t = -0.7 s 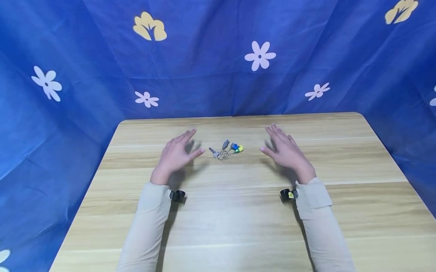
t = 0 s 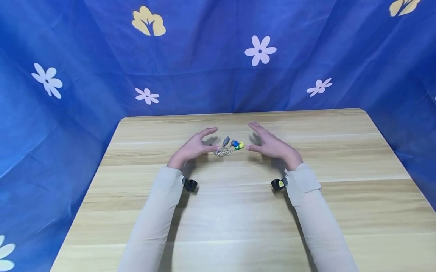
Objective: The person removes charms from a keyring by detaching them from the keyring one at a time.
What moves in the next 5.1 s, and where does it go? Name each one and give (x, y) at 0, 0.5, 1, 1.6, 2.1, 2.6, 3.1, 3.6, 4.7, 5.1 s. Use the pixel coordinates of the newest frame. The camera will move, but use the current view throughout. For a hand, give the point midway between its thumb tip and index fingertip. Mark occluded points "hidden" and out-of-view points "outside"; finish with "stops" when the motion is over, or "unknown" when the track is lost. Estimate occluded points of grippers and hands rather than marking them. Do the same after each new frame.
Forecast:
left hand: (207, 137) (210, 143) (209, 149) (209, 154) stops
right hand: (237, 135) (229, 140) (222, 144) (222, 146) (223, 145) (224, 146) (224, 145) (225, 145) (227, 151) (227, 151)

